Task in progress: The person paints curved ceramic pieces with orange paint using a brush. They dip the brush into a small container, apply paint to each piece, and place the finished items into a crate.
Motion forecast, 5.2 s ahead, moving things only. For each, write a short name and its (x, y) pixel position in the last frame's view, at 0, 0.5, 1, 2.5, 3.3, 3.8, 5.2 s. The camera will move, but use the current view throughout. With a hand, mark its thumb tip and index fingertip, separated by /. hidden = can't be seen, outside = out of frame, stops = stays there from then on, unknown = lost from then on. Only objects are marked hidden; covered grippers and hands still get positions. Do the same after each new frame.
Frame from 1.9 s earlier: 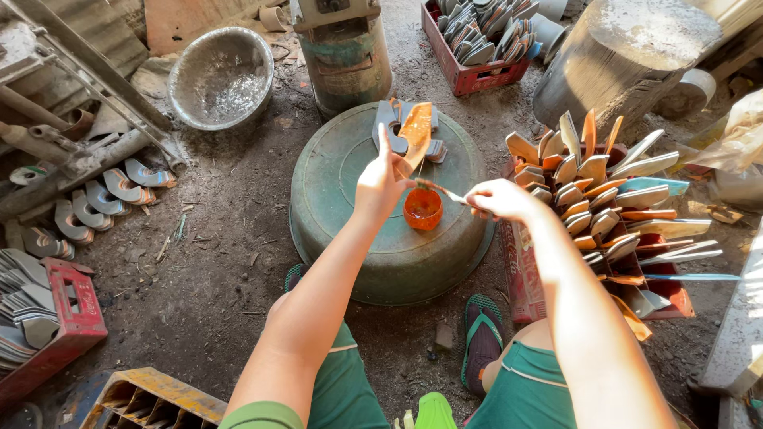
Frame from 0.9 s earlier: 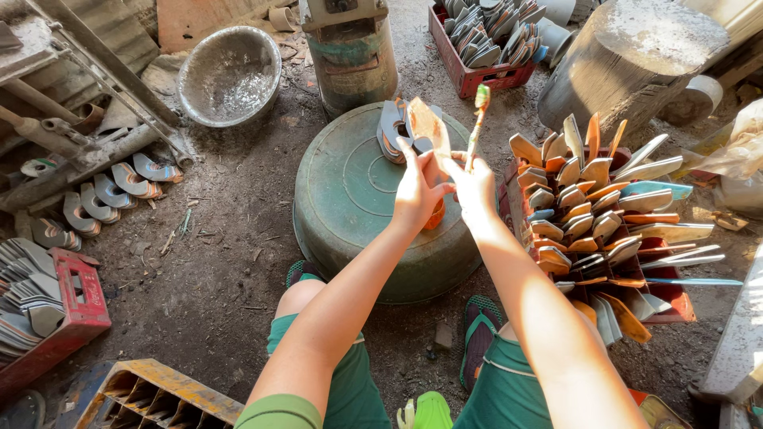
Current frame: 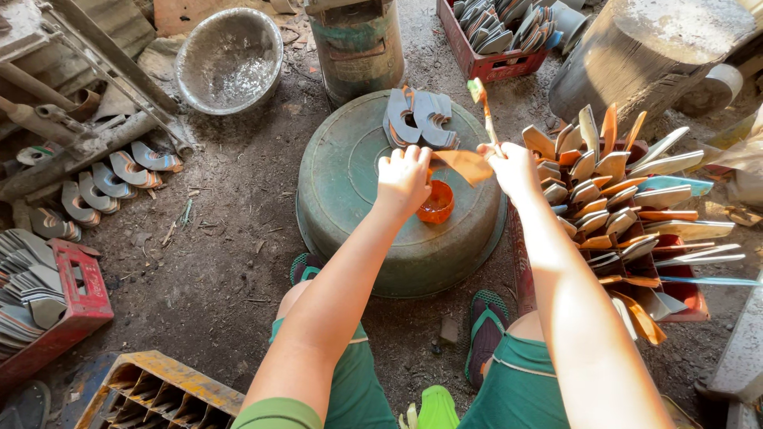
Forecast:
curved orange flat piece: (459, 162) (430, 149) (422, 147) (461, 143) stops
paint-stained green toothbrush: (489, 122) (440, 202) (477, 186) (456, 184) (492, 162) (472, 168) (474, 165)
left hand: (424, 182)/(424, 153) (407, 179)/(397, 158) (404, 180)/(391, 162) (443, 180)/(432, 156) (439, 180)/(425, 152) stops
right hand: (487, 153)/(484, 153) (448, 198)/(447, 198) (495, 183)/(495, 185) (472, 192)/(472, 181) (494, 182)/(496, 173) (487, 184)/(487, 176) (480, 187)/(479, 178)

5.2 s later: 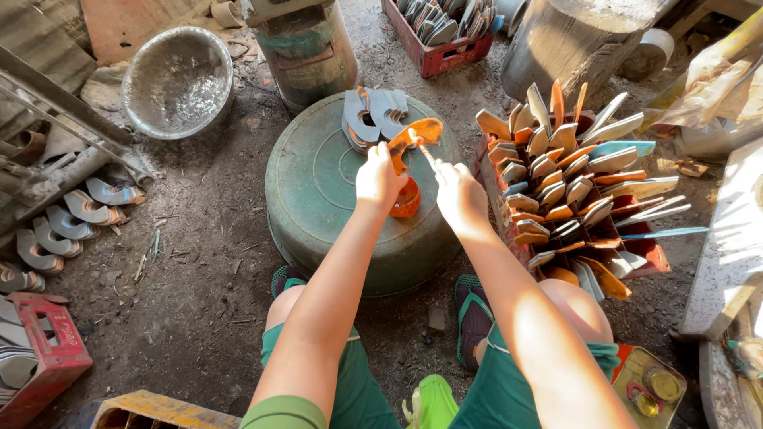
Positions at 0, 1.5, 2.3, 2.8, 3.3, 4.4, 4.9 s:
curved orange flat piece: (411, 135) (397, 135) (399, 140) (376, 141) (370, 164) (383, 174) (399, 174)
paint-stained green toothbrush: (429, 157) (431, 156) (435, 150) (428, 181) (416, 180) (439, 172) (436, 171)
left hand: (404, 179)/(383, 149) (392, 177)/(370, 151) (391, 179)/(373, 151) (374, 179)/(354, 158) (367, 174)/(372, 179) (363, 177)/(395, 183) (375, 176)/(405, 185)
right hand: (438, 178)/(436, 169) (439, 173)/(436, 169) (437, 173)/(433, 162) (442, 180)/(443, 181) (434, 177)/(435, 180) (455, 184)/(448, 172) (460, 173)/(448, 163)

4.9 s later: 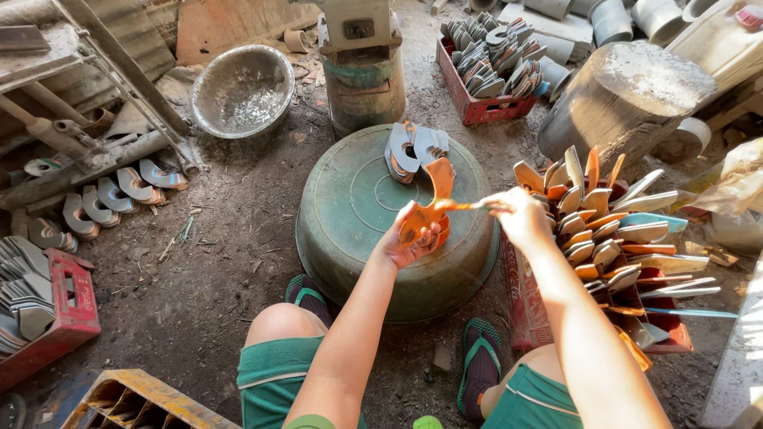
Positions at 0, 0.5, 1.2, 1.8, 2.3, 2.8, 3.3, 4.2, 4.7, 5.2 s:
curved orange flat piece: (434, 203) (437, 207) (443, 216) (447, 218) (447, 214) (447, 210) (450, 209) (445, 208) stops
paint-stained green toothbrush: (470, 206) (479, 197) (479, 187) (488, 184) (487, 186) (489, 200) (496, 194) (484, 198) (509, 173) (502, 192)
left hand: (411, 200)/(437, 214) (417, 209)/(440, 216) (423, 216)/(448, 227) (424, 217)/(450, 227) (427, 213)/(453, 229) (424, 209)/(454, 226) (427, 208)/(457, 226) (423, 205)/(452, 220) stops
right hand: (493, 213)/(484, 201) (500, 205)/(492, 193) (493, 199)/(486, 185) (498, 195)/(495, 181) (502, 199)/(494, 187) (519, 203)/(504, 193) (520, 197)/(509, 184) (509, 203)/(495, 194) (523, 190)/(520, 176) (522, 198)/(514, 188)

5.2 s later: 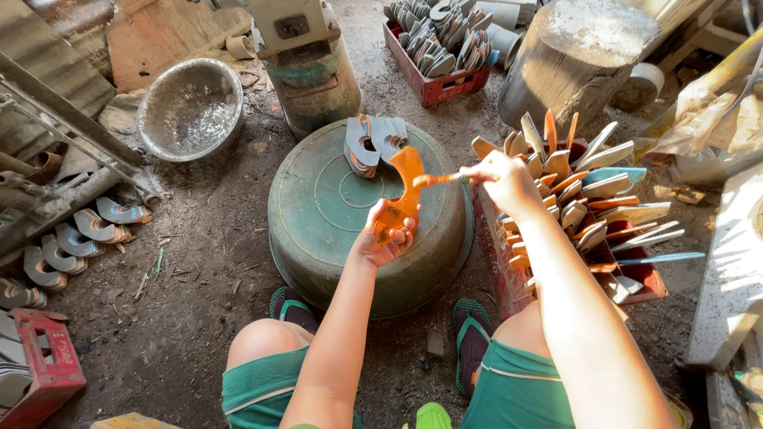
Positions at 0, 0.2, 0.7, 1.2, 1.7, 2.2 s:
curved orange flat piece: (405, 195) (422, 205) (395, 171) (380, 167) (384, 156) (557, 237)
paint-stained green toothbrush: (451, 178) (460, 166) (441, 182) (402, 224) (411, 227) (411, 227)
left hand: (382, 200)/(417, 209) (398, 208)/(429, 219) (380, 179)/(401, 184) (381, 201)/(368, 171) (398, 188)/(377, 156) (558, 276)/(562, 230)
right hand: (476, 178)/(466, 169) (477, 170)/(470, 158) (454, 191)/(451, 182) (403, 217)/(408, 220) (410, 194)/(417, 196) (556, 293)/(558, 272)

